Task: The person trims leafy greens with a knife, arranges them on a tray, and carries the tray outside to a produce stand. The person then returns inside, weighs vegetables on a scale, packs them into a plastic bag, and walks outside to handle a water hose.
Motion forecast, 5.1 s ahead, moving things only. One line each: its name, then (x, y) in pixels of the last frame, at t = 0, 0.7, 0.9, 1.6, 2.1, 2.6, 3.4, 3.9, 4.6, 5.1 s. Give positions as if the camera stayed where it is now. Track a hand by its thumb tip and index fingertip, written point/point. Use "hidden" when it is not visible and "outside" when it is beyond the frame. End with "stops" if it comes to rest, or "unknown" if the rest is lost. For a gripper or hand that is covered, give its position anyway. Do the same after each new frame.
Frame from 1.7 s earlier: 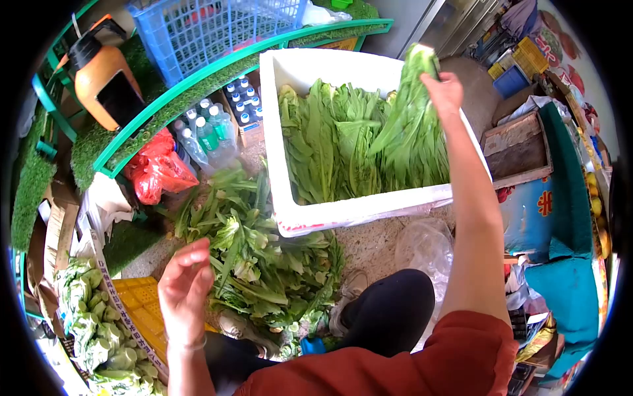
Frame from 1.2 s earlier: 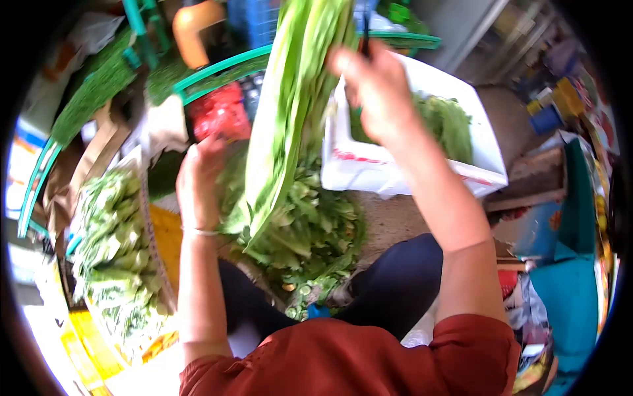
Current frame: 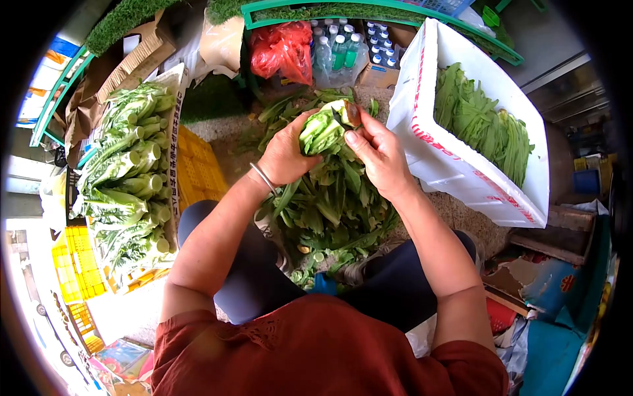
small knife with green handle: (353, 121) (364, 153) (366, 170) (366, 168) (361, 161) (377, 134) (360, 146) hidden hidden hidden
broad leafy lettuce head: (326, 134) (321, 167) (324, 164) (315, 116) (289, 86) (278, 94) (266, 90) (181, 77) (138, 109) hidden
left hand: (324, 157)/(320, 113) (310, 197)/(330, 162) (309, 184)/(329, 135) (323, 150)/(312, 162) (316, 127)/(317, 113) (297, 110)/(311, 98) (303, 124)/(306, 102) (233, 90)/(230, 72) (108, 124)/(104, 121) (238, 76)/(217, 67)
right hand: (348, 134)/(350, 107) (364, 152)/(354, 148) (367, 149)/(358, 159) (356, 149)/(351, 150) (363, 138)/(338, 149) (345, 148)/(345, 130) (344, 143)/(347, 144) (345, 169)/(347, 167) (438, 110)/(418, 112) (520, 137)/(524, 139)

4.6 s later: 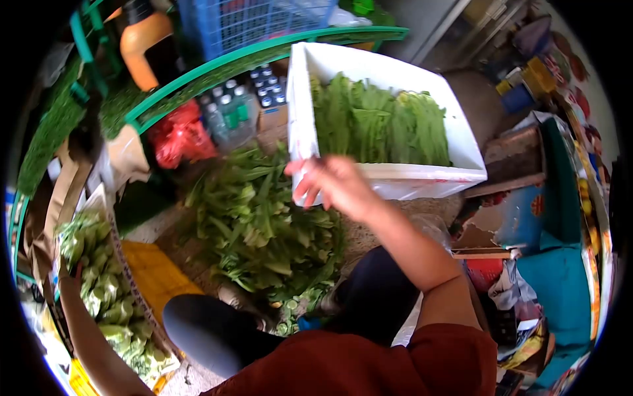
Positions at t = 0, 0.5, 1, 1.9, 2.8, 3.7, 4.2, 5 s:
small knife with green handle: hidden hidden hidden (387, 121) (243, 224) (278, 228) hidden hidden
long lettuce head with yellowish leaves: hidden (427, 133) (419, 133) (279, 163) (233, 212) (235, 226) (226, 233) (249, 206)
left hand: (67, 261)/(62, 258) (141, 205)/(124, 199) (239, 188)/(235, 180) (186, 210)/(183, 188) (243, 234)/(219, 207) (244, 246)/(225, 220) (227, 229)/(214, 207) (181, 211)/(176, 216)
right hand: (311, 164)/(297, 169) (430, 110)/(436, 109) (408, 104)/(418, 101) (347, 136)/(346, 111) (240, 227)/(234, 207) (262, 216)/(267, 221) (283, 229)/(289, 226) (274, 186)/(284, 157)

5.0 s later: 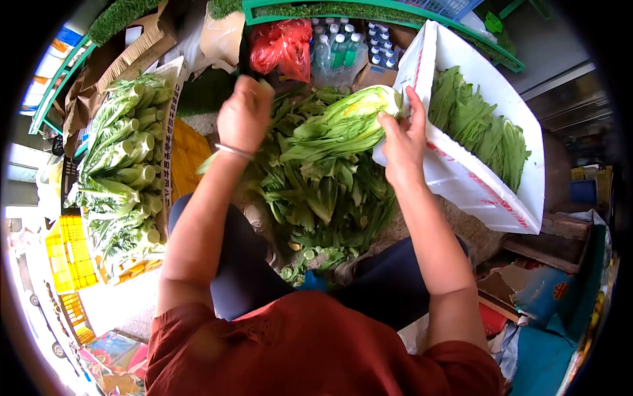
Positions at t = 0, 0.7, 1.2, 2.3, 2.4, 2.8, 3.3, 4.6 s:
small knife with green handle: hidden (356, 107) hidden (193, 37) (164, 46) hidden hidden hidden
long lettuce head with yellowish leaves: (344, 124) (264, 82) (252, 79) (125, 26) (103, 53) (116, 99) hidden hidden
left hand: (274, 94)/(263, 98) (310, 120)/(315, 105) (300, 117)/(308, 102) (142, 107)/(109, 102) (131, 112)/(102, 108) (141, 101)/(110, 97) (218, 74)/(193, 55) (358, 97)/(356, 84)
right hand: (383, 115)/(401, 97) (339, 115)/(353, 103) (354, 114)/(358, 111) (177, 21)/(170, 23) (150, 36)/(149, 38) (145, 76)/(153, 78) (435, 23)/(429, 22) (509, 159)/(525, 163)

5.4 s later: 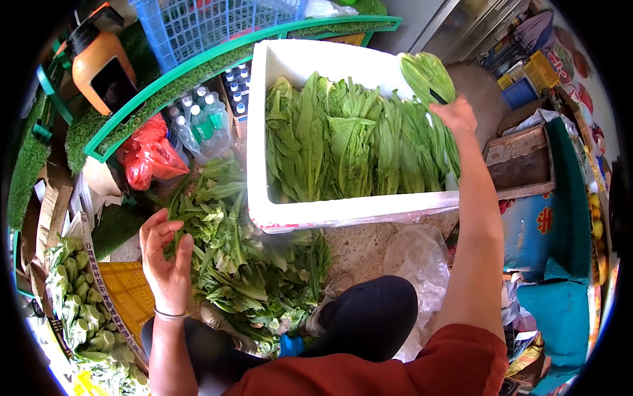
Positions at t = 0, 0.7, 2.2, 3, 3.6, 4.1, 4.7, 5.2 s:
small knife with green handle: (439, 98) (337, 124) (225, 280) (196, 289) (226, 270) (235, 273) (246, 276) (209, 249)
slender lettuce head: (431, 99) (314, 114) (147, 294) (184, 289) (190, 290) (164, 284) (159, 287) (170, 268)
left hand: (185, 238)/(177, 227) (164, 267)/(161, 253) (162, 302)/(141, 268) (201, 298)/(186, 267) (202, 307)/(189, 272) (194, 292)/(184, 262) (189, 289)/(170, 249) (207, 316)/(154, 258)
right hand: (433, 107)/(458, 101) (324, 141)/(353, 107) (213, 295)/(217, 280) (198, 298)/(195, 261) (222, 271)/(219, 270) (202, 287)/(198, 279) (229, 257)/(233, 259) (197, 264)/(196, 262)

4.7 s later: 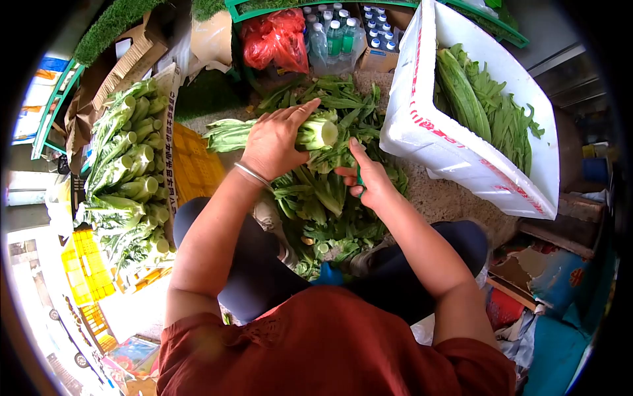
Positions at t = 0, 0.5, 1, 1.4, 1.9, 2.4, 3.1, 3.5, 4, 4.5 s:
small knife with green handle: (357, 170) (364, 115) (369, 100) (343, 117) (340, 127) hidden hidden hidden hidden hidden
slender lettuce head: (275, 134) (320, 110) (290, 94) (260, 85) (254, 82) (268, 86) (264, 96) (295, 100) (262, 84) (257, 78)
left hand: (305, 151)/(319, 98) (341, 171)/(320, 86) (289, 80)/(308, 87) (296, 84)/(294, 86) (304, 84)/(281, 83) (305, 91)/(279, 90) (246, 67)/(280, 75) (278, 71)/(311, 83) (248, 78)/(284, 66) (253, 91)/(293, 63)
right hand: (355, 143)/(348, 151) (346, 122)/(337, 124) (339, 104)/(341, 95) (336, 122)/(346, 110) (338, 119)/(346, 110) (346, 106)/(347, 109) (329, 126)/(335, 124) (366, 82)/(363, 85) (310, 122)/(316, 117) (313, 134)/(317, 127)

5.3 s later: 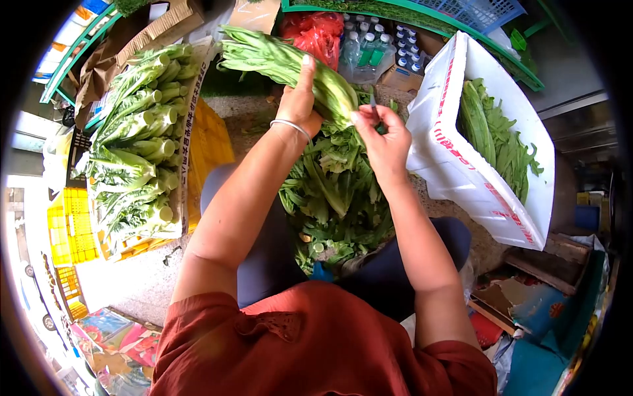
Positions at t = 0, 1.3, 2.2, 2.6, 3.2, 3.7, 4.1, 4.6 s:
small knife with green handle: (375, 107) hidden (347, 173) (495, 111) (457, 124) (402, 146) (387, 124) (381, 114)
slender lettuce head: (295, 71) (283, 59) (123, 83) hidden hidden hidden hidden hidden
long dark green lettuce head: (478, 124) (478, 124) (478, 124) (481, 115) (511, 106) (357, 145) (356, 101) (360, 113)
left hand: (310, 62)/(323, 67) (319, 73)/(311, 56) (132, 87)/(130, 85) (224, 46)/(236, 37) (347, 80)/(348, 77) (366, 87)/(367, 78) (371, 124)/(350, 83) (366, 131)/(359, 92)
right hand: (358, 113)/(364, 111) (366, 112)/(374, 90) (347, 180)/(350, 168) (480, 105)/(481, 103) (516, 94)/(522, 93) (376, 135)/(381, 123) (396, 123)/(388, 102) (387, 125)/(380, 101)

